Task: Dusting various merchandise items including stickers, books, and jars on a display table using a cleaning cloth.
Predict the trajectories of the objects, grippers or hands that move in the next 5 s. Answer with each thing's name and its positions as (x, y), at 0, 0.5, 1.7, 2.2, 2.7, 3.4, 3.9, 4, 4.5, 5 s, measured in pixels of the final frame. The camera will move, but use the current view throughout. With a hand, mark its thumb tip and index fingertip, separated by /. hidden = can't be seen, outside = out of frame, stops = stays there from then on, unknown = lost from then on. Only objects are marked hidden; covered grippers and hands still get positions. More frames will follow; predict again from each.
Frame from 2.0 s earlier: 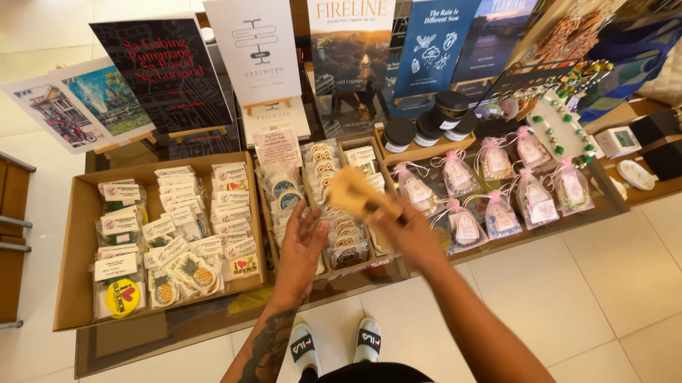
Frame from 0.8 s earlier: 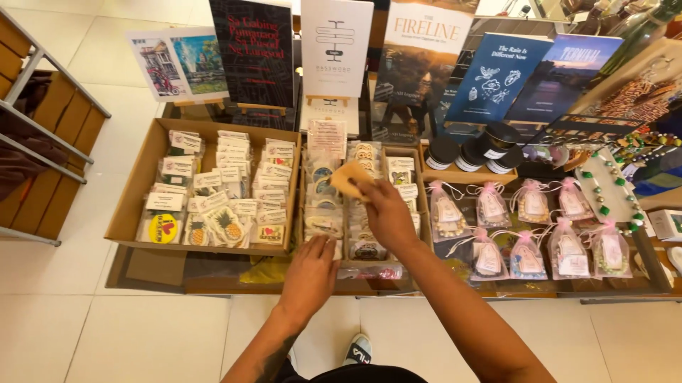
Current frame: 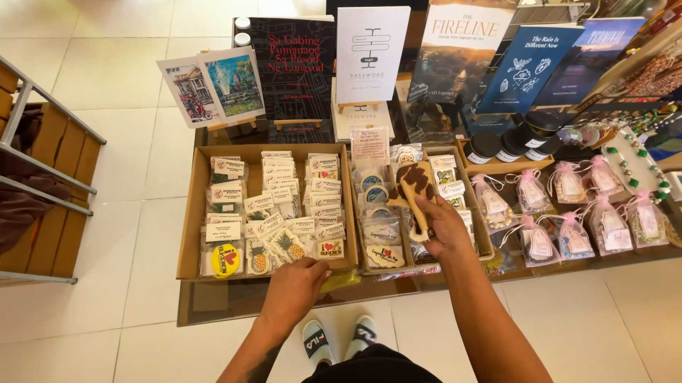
tan cloth with brown patches: (413, 191) (370, 217) (340, 184) (337, 183) (348, 185) (321, 263) (371, 238) (397, 238) (453, 247) (448, 247)
bunch of pineapple sticker packets: (286, 244) (286, 244) (286, 244) (286, 244) (286, 244) (295, 228) (351, 199) (375, 200) (430, 211) (434, 210)
left hand: (328, 272)/(323, 272) (336, 278)/(332, 268) (261, 221)/(259, 207) (297, 249)/(278, 226) (273, 232)/(267, 219) (285, 212)/(282, 211) (335, 205)/(339, 172) (357, 199)/(362, 172) (417, 205)/(421, 184) (414, 194)/(422, 162)
right hand: (420, 195)/(418, 191) (376, 221)/(368, 203) (355, 183)/(350, 185) (356, 190)/(350, 175) (373, 165)/(351, 173) (314, 236)/(309, 222) (368, 207)/(370, 208) (398, 207)/(397, 206) (457, 217)/(454, 219) (451, 220)/(451, 220)

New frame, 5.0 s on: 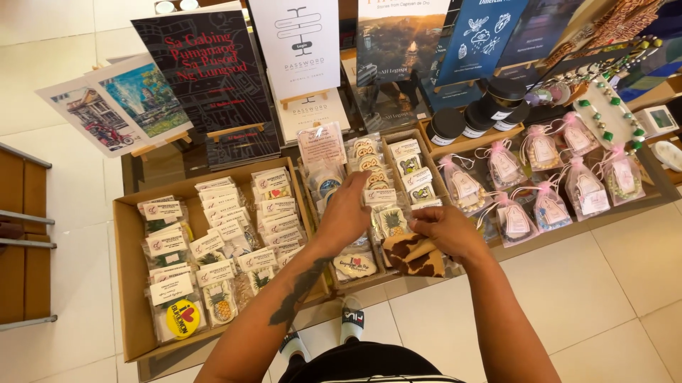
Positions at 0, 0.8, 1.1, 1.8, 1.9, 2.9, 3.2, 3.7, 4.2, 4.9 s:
tan cloth with brown patches: (413, 254) (297, 295) (297, 295) (288, 298) (285, 293) (396, 258) (395, 259) (323, 269) (275, 302) (276, 308)
bunch of pineapple sticker packets: (391, 219) (268, 270) stops
pineapple sticker packet: (260, 270) (260, 270) (257, 282) (248, 259) (250, 250) (383, 212) (379, 215) (371, 217) stops
pineapple sticker packet: (220, 298) (220, 298) (220, 298) (220, 298) (220, 298) (220, 298) (220, 298) (220, 298) (220, 298) (232, 270)
left hand: (365, 207)/(368, 170) (243, 274)/(243, 254) (253, 276)/(253, 253) (238, 249)/(238, 239) (237, 238)/(239, 229) (374, 206)/(362, 192) (366, 207)/(350, 183) (236, 254)/(232, 239) (211, 287)/(217, 264) (221, 272)/(224, 248)
right hand: (412, 226)/(413, 223) (281, 267)/(277, 256) (283, 266)/(280, 257) (268, 273)/(272, 258) (264, 267)/(276, 261) (399, 226)/(406, 217) (399, 226)/(401, 213) (319, 230)/(317, 226) (266, 272)/(264, 262) (266, 277)/(255, 258)

